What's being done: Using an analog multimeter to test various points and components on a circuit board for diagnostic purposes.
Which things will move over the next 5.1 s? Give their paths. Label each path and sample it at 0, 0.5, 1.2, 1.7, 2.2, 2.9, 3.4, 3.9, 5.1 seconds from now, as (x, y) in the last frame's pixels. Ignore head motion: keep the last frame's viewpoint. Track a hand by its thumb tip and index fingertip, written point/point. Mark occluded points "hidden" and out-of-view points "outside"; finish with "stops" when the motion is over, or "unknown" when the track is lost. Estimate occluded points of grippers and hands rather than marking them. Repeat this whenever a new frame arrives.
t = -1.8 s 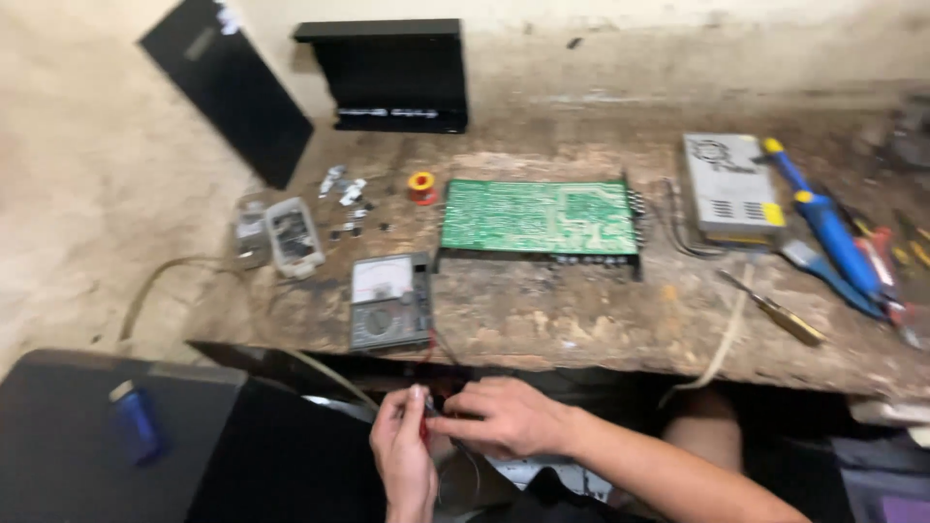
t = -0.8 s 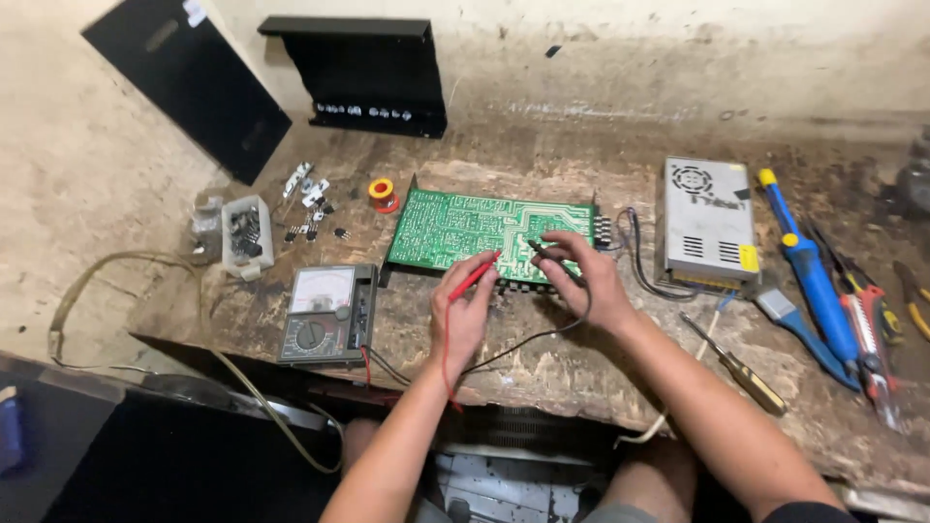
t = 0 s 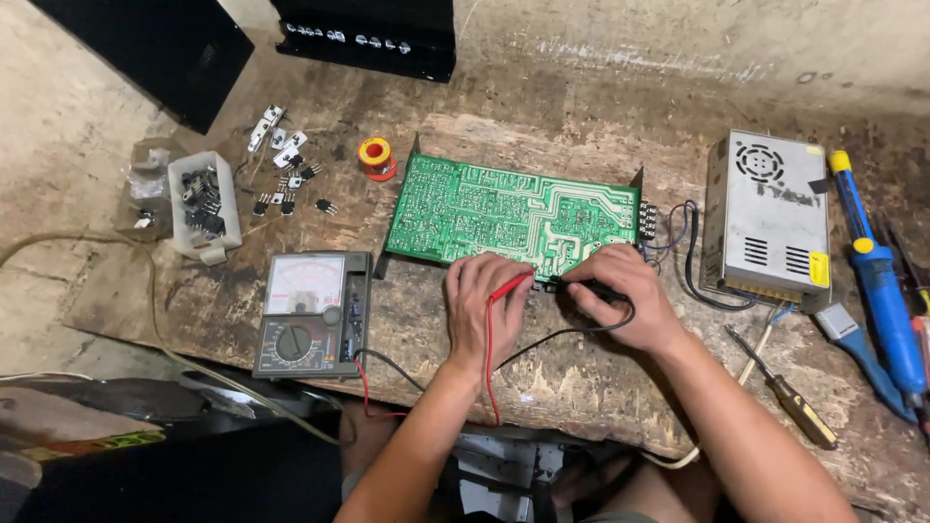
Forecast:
red multimeter test probe: (509, 286) (509, 285) (511, 287) (509, 291) (515, 291) (513, 298) (535, 238) stops
black multimeter test probe: (584, 286) (586, 285) (592, 284) (584, 275) (583, 275) (594, 277) (614, 282) (606, 278) (602, 277)
left hand: (532, 282)/(530, 273) (532, 280)/(529, 271) (534, 284)/(531, 277) (533, 286)/(529, 277) (539, 287)/(534, 280) (542, 294)/(537, 284) (561, 239)/(550, 241) (554, 238)/(544, 247) (550, 239)/(541, 245)
right hand: (567, 288)/(567, 284) (566, 284)/(563, 280) (571, 284)/(567, 277) (567, 276)/(559, 267) (567, 278)/(560, 268) (577, 279)/(571, 270) (590, 276)/(585, 277) (585, 274)/(582, 276) (582, 273)/(577, 275)

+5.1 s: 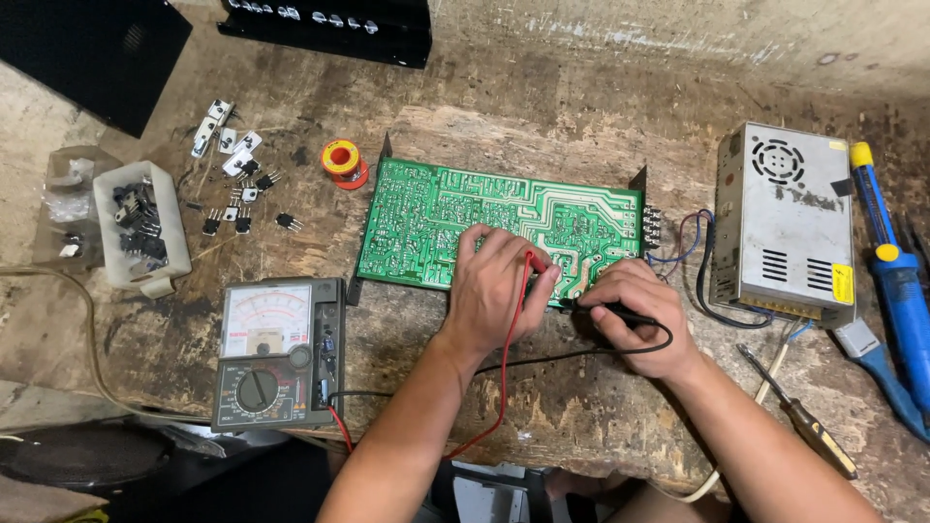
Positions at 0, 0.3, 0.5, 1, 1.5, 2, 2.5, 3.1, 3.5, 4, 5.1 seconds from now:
black multimeter test probe: (613, 309) (610, 300) (610, 302) (611, 303) (608, 304) (617, 313) (615, 312) (612, 312) (613, 311) (614, 310) (633, 323)

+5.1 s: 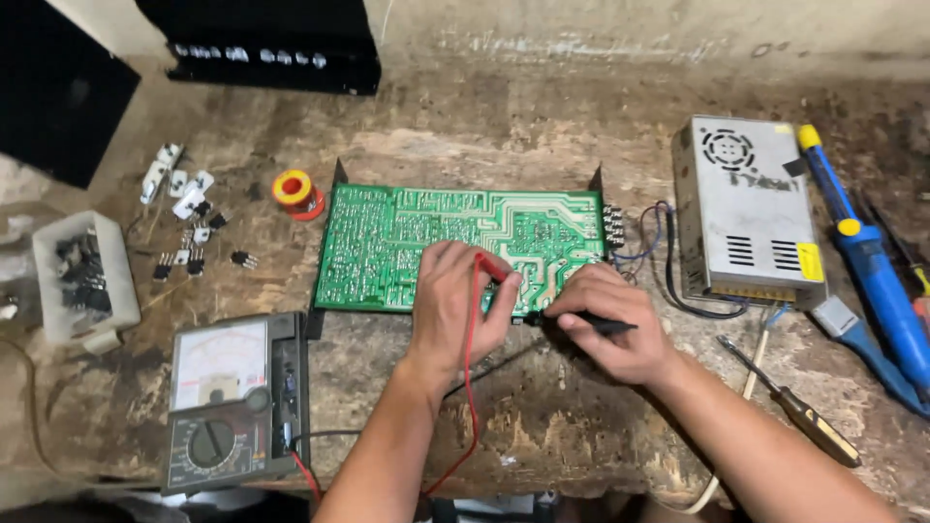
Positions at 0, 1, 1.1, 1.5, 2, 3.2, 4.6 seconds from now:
red multimeter test probe: (493, 267) (496, 207) (487, 203) (477, 194) (502, 207) stops
black multimeter test probe: (593, 323) (584, 244) (569, 238) (588, 266) (585, 259) stops
left hand: (514, 277)/(507, 282) (513, 204)/(511, 197) (510, 199)/(507, 194) (499, 202)/(497, 202) (516, 226)/(513, 227) stops
right hand: (556, 317)/(544, 318) (561, 243)/(555, 231) (548, 238)/(541, 227) (568, 258)/(559, 265) (567, 250)/(559, 249) (559, 254)/(552, 254) (560, 253)/(550, 252)

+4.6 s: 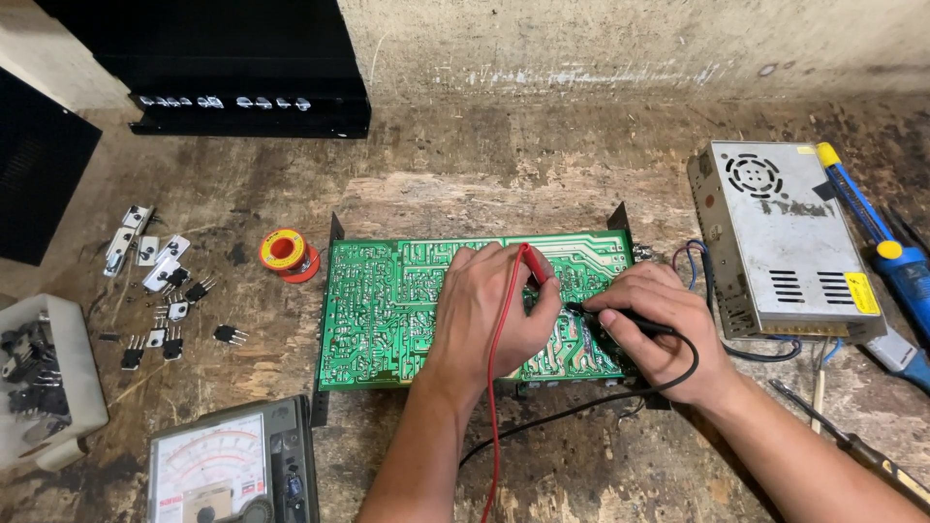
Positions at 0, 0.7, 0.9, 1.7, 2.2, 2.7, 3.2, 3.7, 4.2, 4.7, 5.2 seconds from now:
red multimeter test probe: (536, 264) (540, 269) (542, 266) (534, 266) (541, 265) (542, 264) (413, 234) (510, 248) (486, 242) (428, 234) (456, 236)
black multimeter test probe: (625, 317) (635, 324) (631, 319) (621, 317) (627, 321) (631, 321) (615, 318) (614, 318) (643, 319) (669, 311) (680, 300)
left hand: (547, 286)/(543, 288) (548, 285)/(540, 291) (550, 287)/(538, 308) (544, 289)/(535, 300) (553, 285)/(542, 283) (548, 287)/(534, 302) (448, 223)/(453, 221) (535, 262)/(533, 261) (519, 253)/(519, 251) (468, 223)/(468, 222) (492, 225)/(495, 227)
right hand: (602, 310)/(588, 308) (608, 320)/(597, 311) (607, 310)/(594, 303) (598, 309)/(587, 308) (603, 316)/(593, 312) (608, 310)/(595, 306) (594, 315)/(585, 310) (592, 312)/(581, 311) (614, 307)/(607, 310) (643, 285)/(646, 313) (644, 276)/(652, 316)

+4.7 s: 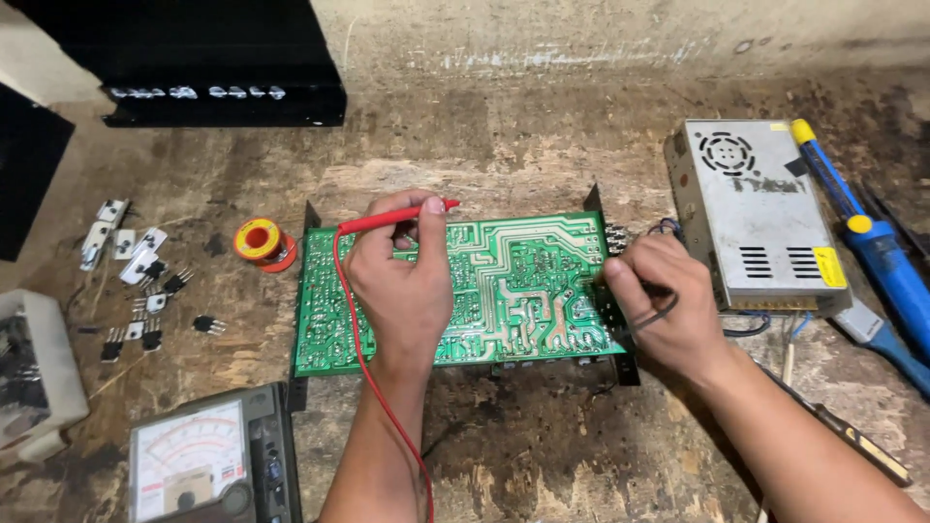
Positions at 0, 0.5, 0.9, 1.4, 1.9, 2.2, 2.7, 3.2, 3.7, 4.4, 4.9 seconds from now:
red multimeter test probe: (395, 216) (423, 217) (448, 221) (468, 229) (528, 260) (537, 276) (538, 274) (554, 298) (568, 313) stops
black multimeter test probe: (639, 288) (647, 276) (625, 275) (654, 275) (658, 259) (657, 267) (666, 271) (658, 299) (649, 302) stops
left hand: (434, 204)/(435, 203) (458, 206)/(462, 208) (480, 219)/(480, 219) (502, 231)/(498, 228) (549, 256)/(554, 243) (557, 274)/(563, 257) (556, 272)/(565, 258) (595, 315)/(592, 321) (591, 329)/(598, 332) (586, 327)/(595, 330) (585, 334)/(597, 334)
right hand: (613, 263)/(618, 290) (612, 253)/(622, 292) (595, 253)/(595, 276) (621, 245)/(613, 282) (644, 225)/(613, 241) (636, 228)/(608, 265) (646, 231)/(623, 274) (637, 277)/(637, 331) (629, 283)/(632, 336) stops

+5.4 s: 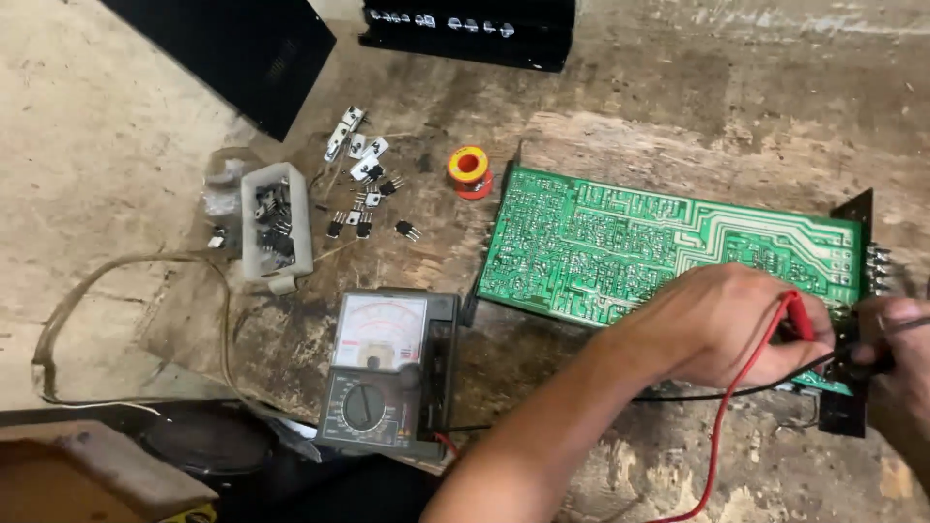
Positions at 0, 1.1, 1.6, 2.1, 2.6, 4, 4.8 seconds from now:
red multimeter test probe: (801, 317) (795, 323) (790, 328) (794, 323) (792, 336) (803, 338) (799, 347)
black multimeter test probe: (894, 328) (907, 332) (902, 342) (901, 332) (923, 343) (906, 347) (922, 347)
left hand: (822, 344)/(822, 350) (812, 344)/(817, 355) (829, 355)/(806, 365) (812, 359)/(807, 365) (817, 359)/(829, 367) (830, 374)/(825, 368) (827, 371)/(832, 374)
right hand: (897, 299)/(870, 348) (872, 307)/(856, 372) (872, 330)/(856, 329) (896, 305)/(868, 341) (895, 303)/(872, 363) (907, 305)/(870, 358) (890, 308)/(863, 359)

